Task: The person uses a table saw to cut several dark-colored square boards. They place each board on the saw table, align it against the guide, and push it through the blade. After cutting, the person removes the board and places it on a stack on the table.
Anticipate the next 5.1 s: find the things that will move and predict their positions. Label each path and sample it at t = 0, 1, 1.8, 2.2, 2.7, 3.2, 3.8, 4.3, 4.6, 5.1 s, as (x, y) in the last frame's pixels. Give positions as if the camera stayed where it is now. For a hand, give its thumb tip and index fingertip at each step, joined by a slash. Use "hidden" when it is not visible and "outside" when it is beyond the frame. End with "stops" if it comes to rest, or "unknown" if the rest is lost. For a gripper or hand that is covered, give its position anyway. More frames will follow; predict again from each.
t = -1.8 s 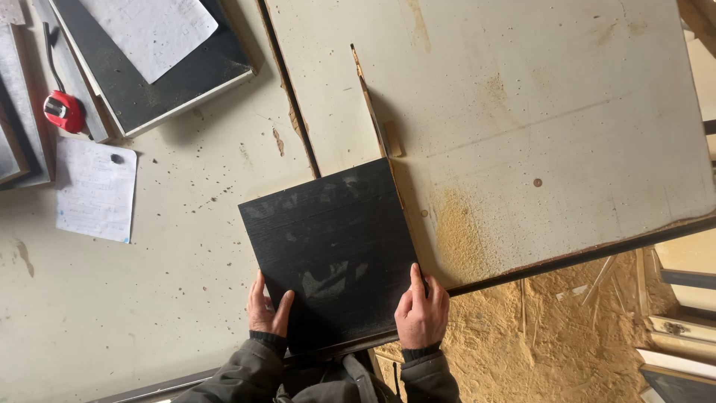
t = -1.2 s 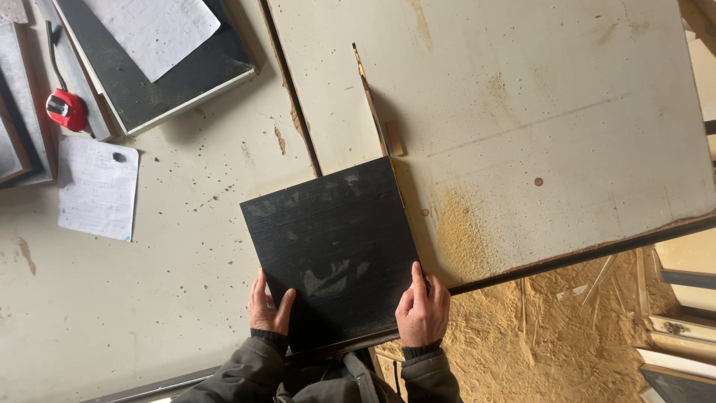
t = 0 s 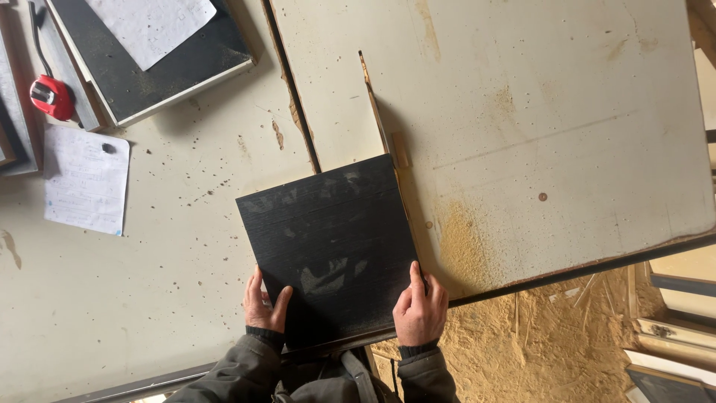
black square board: (331, 251) (330, 245) (330, 242) (333, 240) (333, 237) (334, 232) (339, 233) stops
sliding saw table with fence: (154, 241) (153, 239) (154, 235) (155, 230) (157, 224) (176, 206) (184, 204) (180, 206) (178, 207) (171, 202)
left hand: (289, 291)/(256, 267) (289, 289)/(255, 266) (289, 286)/(256, 263) (290, 284)/(258, 261) (289, 281)/(258, 258) (284, 281)/(253, 256) (288, 281)/(257, 254) (288, 280)/(258, 254) stops
right hand: (414, 285)/(415, 261) (416, 280)/(417, 256) (418, 278)/(418, 255) (420, 277)/(420, 253) (420, 275)/(421, 251) (422, 273)/(424, 246) stops

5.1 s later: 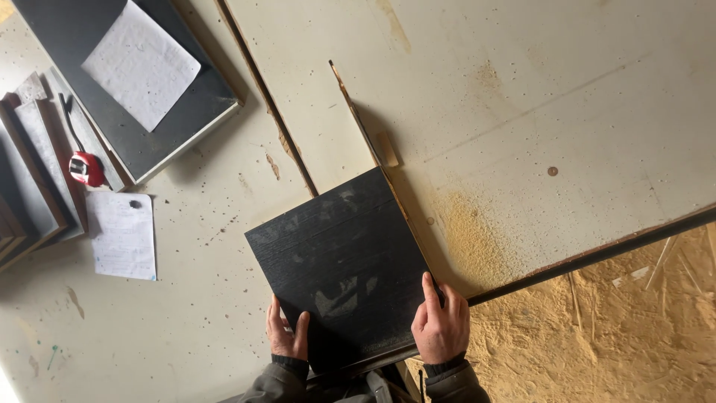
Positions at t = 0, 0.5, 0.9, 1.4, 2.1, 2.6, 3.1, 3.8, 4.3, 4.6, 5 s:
black square board: (345, 270) (352, 267) (349, 266) (346, 264) (349, 254) (349, 237) (347, 204) (338, 165) (341, 161) (343, 146) (343, 146)
sliding saw table with fence: (179, 263) (180, 261) (178, 265) (176, 262) (171, 257) (170, 263) (176, 261) (185, 252) (180, 247) (184, 311) (184, 311)
left hand: (305, 316)/(272, 296) (308, 314)/(275, 295) (307, 315)/(274, 296) (306, 313)/(274, 295) (305, 307)/(271, 288) (304, 301)/(269, 287) (304, 296)/(270, 287) (294, 274)/(259, 267) (296, 294)/(260, 282) (301, 316)/(269, 304) (326, 391)/(313, 377)
right hand: (430, 298)/(427, 272) (432, 295)/(428, 271) (431, 295)/(425, 271) (431, 293)/(427, 269) (356, 314)/(359, 301) (347, 312)/(351, 301) (345, 314)/(347, 306) (331, 290)/(334, 284) (357, 339)/(357, 333) (461, 378)/(469, 383) (443, 335)/(458, 315)

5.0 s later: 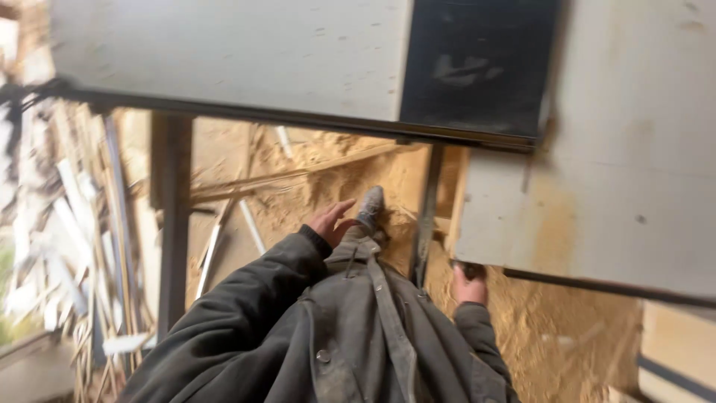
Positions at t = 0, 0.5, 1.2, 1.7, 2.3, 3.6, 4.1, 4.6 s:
metal fence stop clamp: (39, 92) (39, 92) (39, 92) (46, 122) (44, 117) (258, 148) (347, 158) (381, 168)
left hand: (356, 222)/(355, 202) (255, 270)/(245, 253) (71, 220)/(60, 209) outside outside (229, 149)/(232, 134) (335, 163)/(338, 148) (369, 171)/(374, 155)
right hand: (457, 265)/(476, 260) (441, 301)/(457, 302) (134, 260)/(144, 262) (13, 148)/(19, 157) (24, 154)/(21, 155) (224, 185)/(243, 175) (331, 189)/(333, 189) (358, 195)/(355, 195)

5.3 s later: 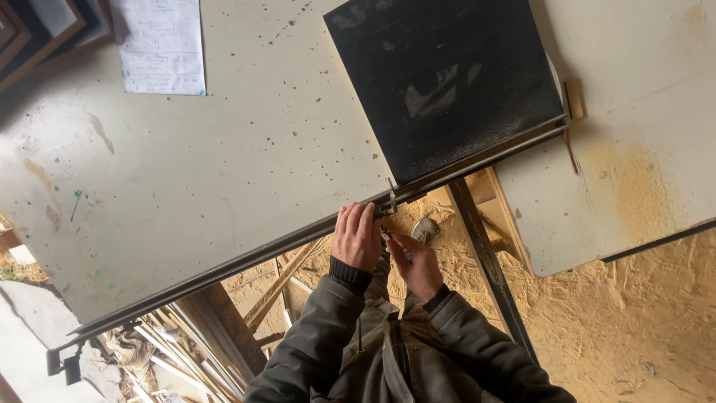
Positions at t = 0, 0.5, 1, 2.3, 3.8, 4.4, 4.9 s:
black square board: (444, 78) (444, 78) (444, 78) (444, 78) (444, 78) (378, 39) (379, 24)
metal fence stop clamp: (384, 206) (391, 199) (395, 203) (384, 221) (330, 183) stops
left hand: (378, 218)/(371, 202) (409, 211)/(393, 168) (408, 204)/(396, 168) (358, 229)/(355, 213) (333, 209)/(326, 189) (294, 84)/(275, 65) outside
right hand: (391, 243)/(391, 233) (389, 246)/(395, 242) (391, 242)/(391, 237) (395, 249)/(379, 242) (404, 222)/(380, 250) (390, 119)/(400, 101) (392, 49)/(406, 29)

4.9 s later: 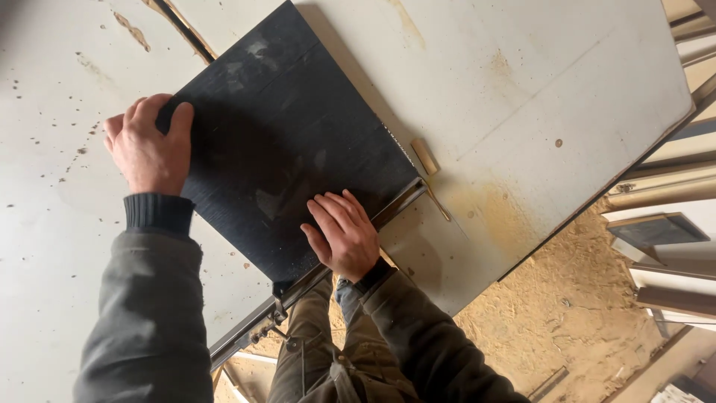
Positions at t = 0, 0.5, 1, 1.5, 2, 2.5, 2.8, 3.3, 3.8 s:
black square board: (285, 146) (280, 141) (306, 129) (320, 129) (386, 169) stops
metal fence stop clamp: (266, 325) (266, 325) (266, 325) (266, 325) (313, 301) (339, 308) (339, 306) (339, 311) (341, 312)
sliding saw table with fence: (67, 190) (67, 190) (53, 176) (38, 158) (113, 281) stops
left hand: (183, 111)/(173, 102) (211, 136)/(167, 98) (217, 219)/(193, 207) (205, 218)/(208, 205) (315, 289)/(289, 255) (326, 336)/(315, 322) stops
right hand: (304, 226)/(312, 202) (306, 215)/(314, 194) (321, 209)/(331, 192) (320, 205)/(332, 188) (396, 295)/(390, 296) (361, 337)/(349, 347) (353, 341)/(350, 356) (349, 343)/(349, 337) (363, 342)/(353, 333)

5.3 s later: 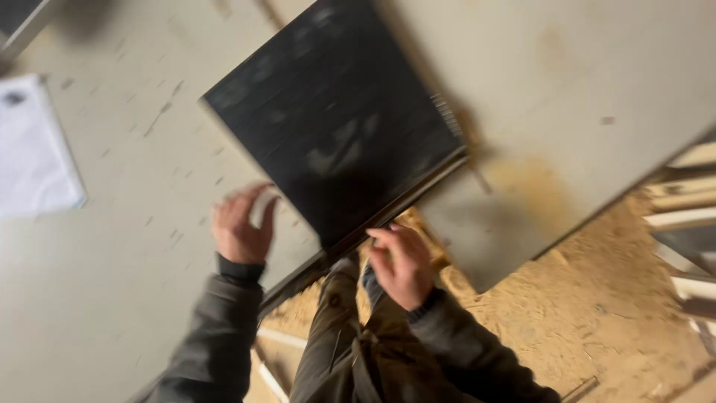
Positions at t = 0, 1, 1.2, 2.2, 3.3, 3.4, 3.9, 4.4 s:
black square board: (336, 121) (312, 104) (311, 118) (360, 170) (144, 303) (123, 329) (26, 390) outside
sliding saw table with fence: (123, 201) (124, 114) (118, 132) (163, 205) (266, 187) stops
left hand: (275, 200)/(267, 185) (274, 39)/(259, 32) (279, 51)/(260, 42) (311, 211)/(281, 196) (102, 346)/(111, 343) (82, 372)/(92, 371) outside outside
right hand: (368, 246)/(372, 233) (312, 184)/(327, 155) (312, 193)/(328, 162) (451, 154)/(468, 147) (174, 297)/(196, 276) (151, 321)/(173, 298) (2, 364)/(1, 337) outside

